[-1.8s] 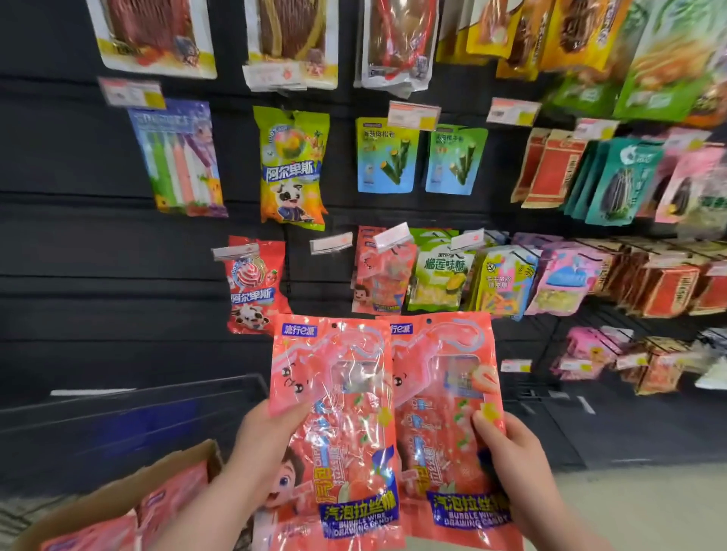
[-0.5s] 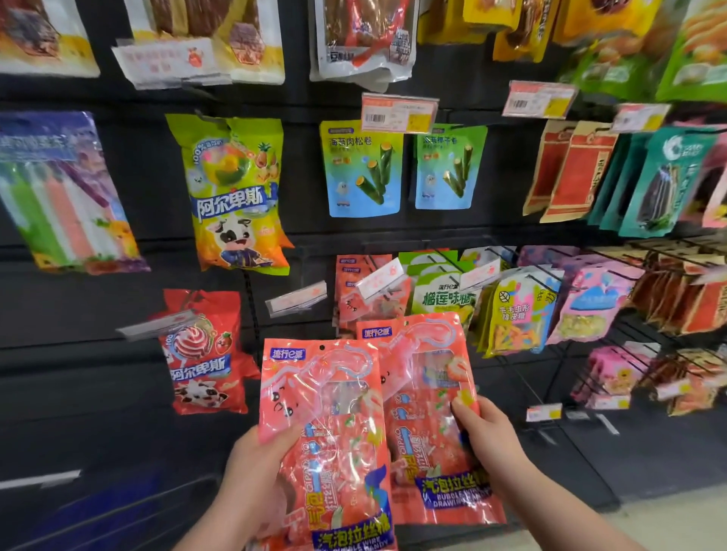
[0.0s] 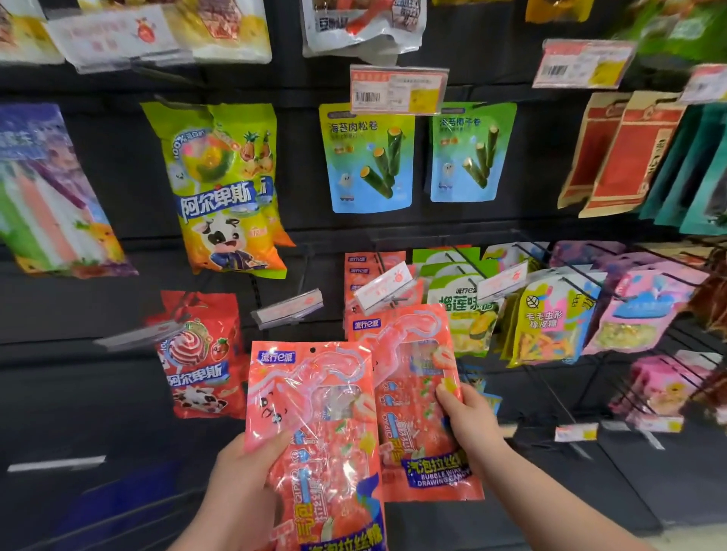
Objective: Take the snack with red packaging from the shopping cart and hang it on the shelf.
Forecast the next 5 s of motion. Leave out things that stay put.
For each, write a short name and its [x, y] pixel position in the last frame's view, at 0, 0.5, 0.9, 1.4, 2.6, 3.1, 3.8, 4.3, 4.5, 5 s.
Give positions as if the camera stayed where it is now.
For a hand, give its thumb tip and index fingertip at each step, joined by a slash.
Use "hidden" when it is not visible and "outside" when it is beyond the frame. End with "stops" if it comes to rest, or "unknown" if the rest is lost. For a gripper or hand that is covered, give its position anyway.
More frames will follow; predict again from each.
red bubble candy bag: [418, 403] [412, 393] [411, 377] [400, 329] [414, 294] [414, 294] hidden hidden hidden hidden
red bubble candy bag: [316, 457] [321, 452] [333, 455] [360, 455] [404, 395] [404, 398] [391, 349] [387, 336] [385, 330] [385, 330]
left hand: [301, 428]/[297, 427] [303, 425]/[300, 415] [314, 423]/[311, 420] [343, 421]/[345, 415] [384, 369]/[382, 369] [382, 370]/[381, 370] [377, 336]/[366, 336] [367, 339]/[348, 337] [366, 352]/[342, 338] [343, 413]/[322, 368]
right hand: [437, 386]/[430, 393] [433, 376]/[429, 381] [425, 362]/[420, 368] [417, 354]/[415, 357] [429, 369]/[430, 364] [428, 370]/[428, 365] [413, 337]/[417, 339] [418, 336]/[425, 327] [419, 353]/[426, 330] [390, 412]/[397, 369]

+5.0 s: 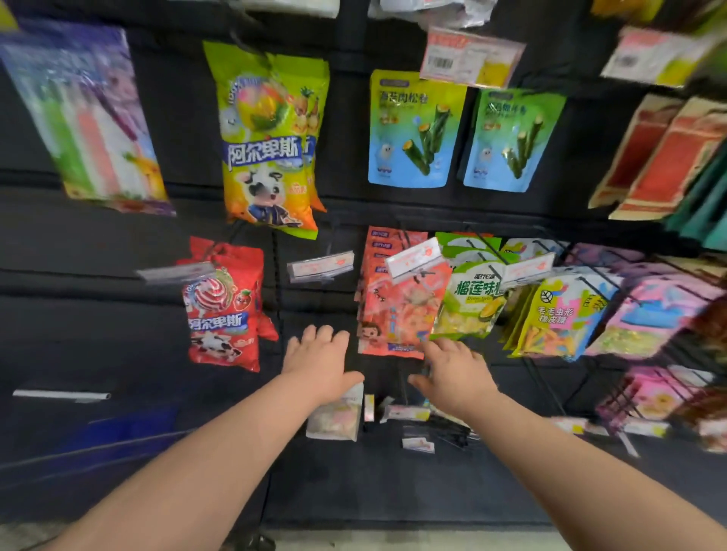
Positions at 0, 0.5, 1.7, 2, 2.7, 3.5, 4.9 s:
left hand: [363, 369]/[345, 327] [344, 438]/[322, 386] outside outside outside outside outside
right hand: [407, 373]/[416, 336] [397, 436]/[399, 391] outside outside outside outside outside

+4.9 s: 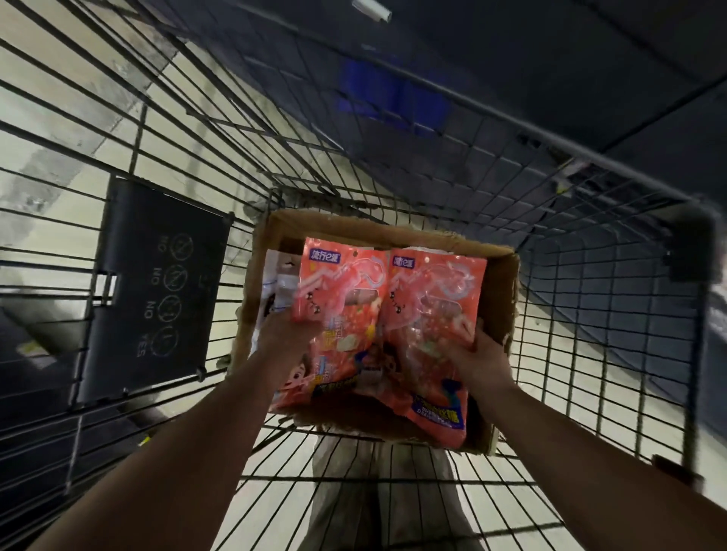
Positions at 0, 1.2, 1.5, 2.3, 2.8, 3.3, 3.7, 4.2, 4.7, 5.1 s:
red bubble candy bag: [429, 341] outside hidden hidden hidden hidden hidden hidden hidden hidden
red bubble candy bag: [335, 324] outside hidden hidden hidden hidden hidden hidden hidden outside
left hand: [322, 321]/[322, 322] outside unknown
right hand: [436, 335]/[446, 331] outside unknown

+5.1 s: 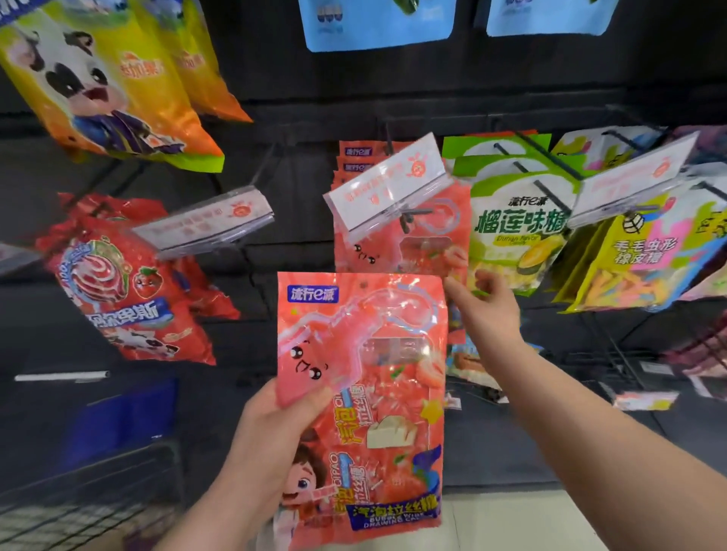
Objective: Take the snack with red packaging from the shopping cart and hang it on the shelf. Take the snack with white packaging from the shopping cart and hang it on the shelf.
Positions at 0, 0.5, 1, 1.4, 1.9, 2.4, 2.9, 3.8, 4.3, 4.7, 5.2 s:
red bubble candy bag: [415, 250] [442, 206] [442, 206] [442, 206] hidden hidden hidden hidden hidden hidden hidden
red bubble candy bag: [361, 407] [407, 374] [409, 358] [410, 356] [404, 326] [394, 276] [389, 257] stops
left hand: [334, 385]/[333, 374] [376, 358]/[376, 348] [379, 334]/[378, 329] [384, 329]/[382, 322] [379, 304]/[374, 299] [376, 271]/[364, 268] [354, 300]/[320, 266] outside/[286, 440] outside outside outside
right hand: [446, 274]/[463, 273] [449, 354]/[452, 369] [456, 333]/[451, 338] [457, 326]/[457, 339] [445, 295]/[450, 310] [429, 264]/[432, 271] [431, 295]/[448, 260] outside/[411, 476] outside outside outside

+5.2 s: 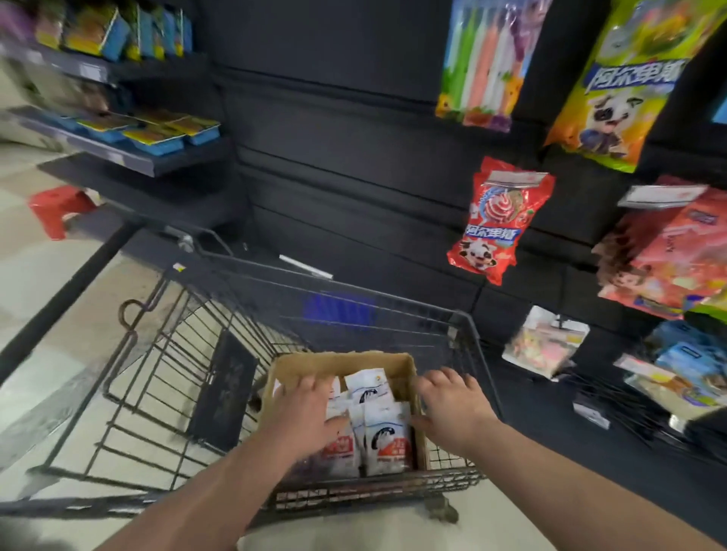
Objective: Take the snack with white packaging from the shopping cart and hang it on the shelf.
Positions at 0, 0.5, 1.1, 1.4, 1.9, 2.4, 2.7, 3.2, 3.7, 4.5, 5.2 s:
White Rabbit candy bag: [387, 437] [387, 437] [382, 426] [386, 440] [388, 449] [381, 450] [389, 440] [390, 423] [394, 386] [611, 430] outside
White Rabbit candy bag: [357, 420] [357, 420] [357, 420] [357, 420] [357, 420] [357, 420] [362, 413] [347, 412] [331, 384] [507, 381] [688, 425]
left hand: [349, 412]/[333, 365] [301, 409]/[289, 379] [324, 407]/[308, 386] [334, 416]/[316, 402] [355, 422]/[345, 410] [357, 411]/[360, 410] [369, 403]/[365, 404] [347, 397]/[347, 405] [319, 354]/[307, 360] [499, 347]/[505, 348] [670, 360]/[677, 363]
right hand: [408, 412]/[411, 376] [371, 413]/[382, 389] [382, 413]/[386, 398] [381, 420]/[394, 407] [384, 417]/[397, 404] [387, 411]/[389, 413] [400, 406]/[398, 411] [399, 398]/[395, 400] [408, 366]/[405, 374] [675, 421]/[655, 433] outside

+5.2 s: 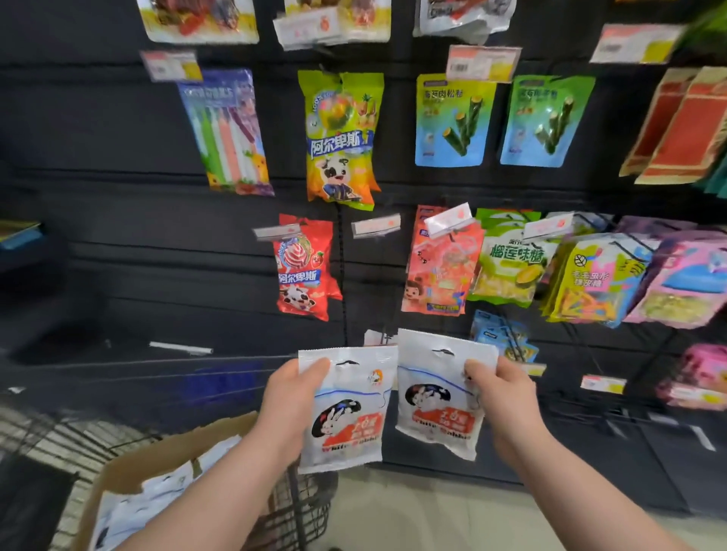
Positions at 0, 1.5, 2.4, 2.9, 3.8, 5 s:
White Rabbit candy bag: [443, 393] [383, 266] [380, 247] hidden hidden hidden
White Rabbit candy bag: [345, 409] [352, 288] [364, 279] [375, 266] [379, 257] [365, 250]
left hand: [326, 360]/[334, 360] [336, 271]/[339, 270] [353, 261]/[357, 261] [364, 241]/[367, 242] [361, 236]/[364, 233] [329, 334]/[317, 303]
right hand: [469, 366]/[462, 369] [390, 243]/[387, 246] [395, 239]/[397, 237] [388, 242]/[387, 244] [393, 232]/[396, 234] [371, 335]/[379, 306]

